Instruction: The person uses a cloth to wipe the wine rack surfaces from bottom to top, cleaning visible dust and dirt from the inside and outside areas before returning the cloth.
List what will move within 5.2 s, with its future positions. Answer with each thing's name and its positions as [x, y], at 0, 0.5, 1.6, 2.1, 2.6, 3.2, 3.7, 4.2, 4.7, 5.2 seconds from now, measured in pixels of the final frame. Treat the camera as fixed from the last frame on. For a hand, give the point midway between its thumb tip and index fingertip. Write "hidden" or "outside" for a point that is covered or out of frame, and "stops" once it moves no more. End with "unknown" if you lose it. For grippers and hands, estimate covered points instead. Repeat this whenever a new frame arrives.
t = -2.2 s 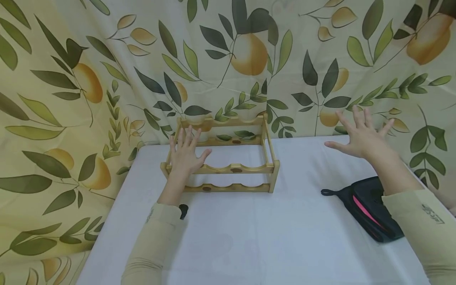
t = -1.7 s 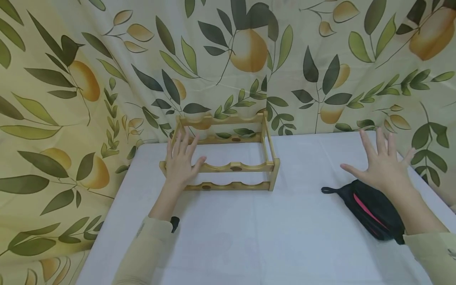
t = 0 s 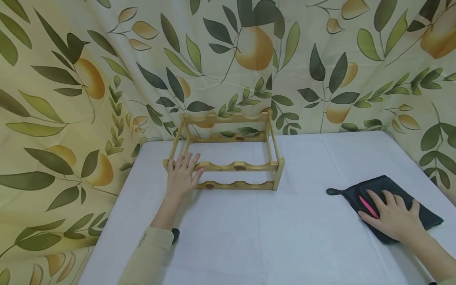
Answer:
dark cloth with pink stripe: [387, 208] [389, 205] [368, 188] [329, 163] [288, 157] [246, 165] stops
right hand: [370, 200] [374, 201] [356, 188] [322, 170] [286, 168] [245, 178] [238, 180] [240, 183] [241, 175] [240, 176]

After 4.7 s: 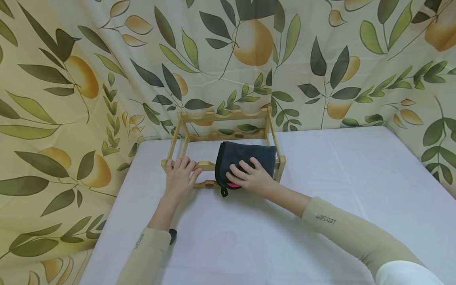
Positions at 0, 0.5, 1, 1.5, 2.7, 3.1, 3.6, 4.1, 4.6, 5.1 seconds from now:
dark cloth with pink stripe: [244, 164] [245, 165] [249, 170] [253, 177] [246, 170] [248, 172] [255, 181] [257, 179] [244, 175] [253, 180]
right hand: [241, 175] [241, 175] [242, 180] [244, 185] [237, 176] [237, 179] [242, 188] [244, 186] [232, 182] [241, 188]

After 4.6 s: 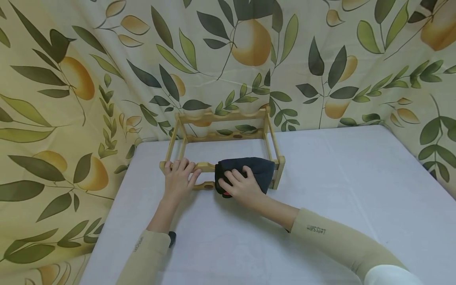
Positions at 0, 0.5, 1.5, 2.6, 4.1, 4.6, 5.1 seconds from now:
wooden wine rack: [224, 150] [224, 149] [225, 150] [248, 153] stops
dark cloth with pink stripe: [244, 176] [252, 180] [259, 191] [259, 192] [235, 194] [236, 195] [251, 195]
left hand: [205, 169] [205, 169] [207, 169] [229, 172] [217, 172] stops
right hand: [232, 183] [241, 188] [248, 201] [248, 203] [230, 199] [230, 199] [245, 199]

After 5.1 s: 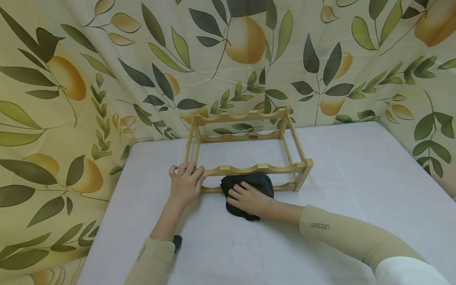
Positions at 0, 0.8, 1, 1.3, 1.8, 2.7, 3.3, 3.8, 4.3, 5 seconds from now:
dark cloth with pink stripe: [247, 194] [232, 195] [232, 196] [238, 195] [246, 195] [241, 196] [249, 196] [262, 192] [304, 151] [360, 132]
right hand: [241, 199] [228, 199] [228, 200] [232, 201] [242, 204] [238, 202] [243, 203] [254, 205] [280, 160] [341, 135]

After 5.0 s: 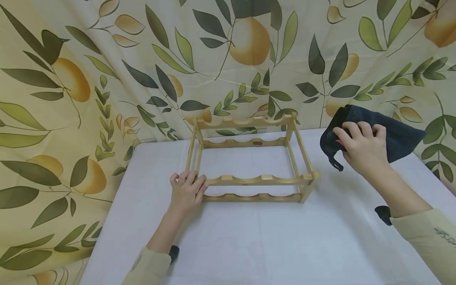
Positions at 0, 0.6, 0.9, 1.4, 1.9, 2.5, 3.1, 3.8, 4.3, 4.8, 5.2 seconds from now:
wooden wine rack: [248, 159] [248, 166] stops
dark cloth with pink stripe: [367, 135] [337, 151] [324, 154] [307, 157] [289, 156] [271, 154] [266, 153] [267, 152] [272, 152] [277, 150] [271, 152]
left hand: [215, 181] [213, 188] [213, 189] [212, 188] [213, 188] [213, 189] [211, 193] stops
right hand: [347, 138] [323, 156] [312, 156] [297, 157] [282, 160] [268, 163] [264, 162] [265, 159] [268, 160] [271, 157] [263, 159]

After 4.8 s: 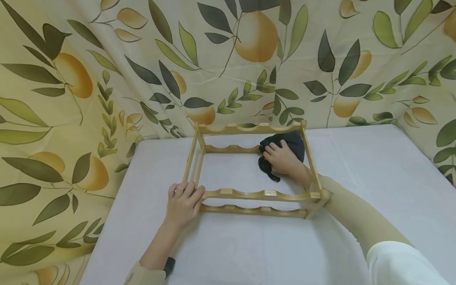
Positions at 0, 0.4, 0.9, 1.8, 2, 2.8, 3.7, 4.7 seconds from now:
dark cloth with pink stripe: [282, 150] [276, 152] [277, 151] [276, 150] [277, 151] [279, 154] [294, 167] [315, 172]
right hand: [276, 157] [267, 159] [270, 159] [271, 161] [271, 159] [271, 162] [285, 174] [307, 185]

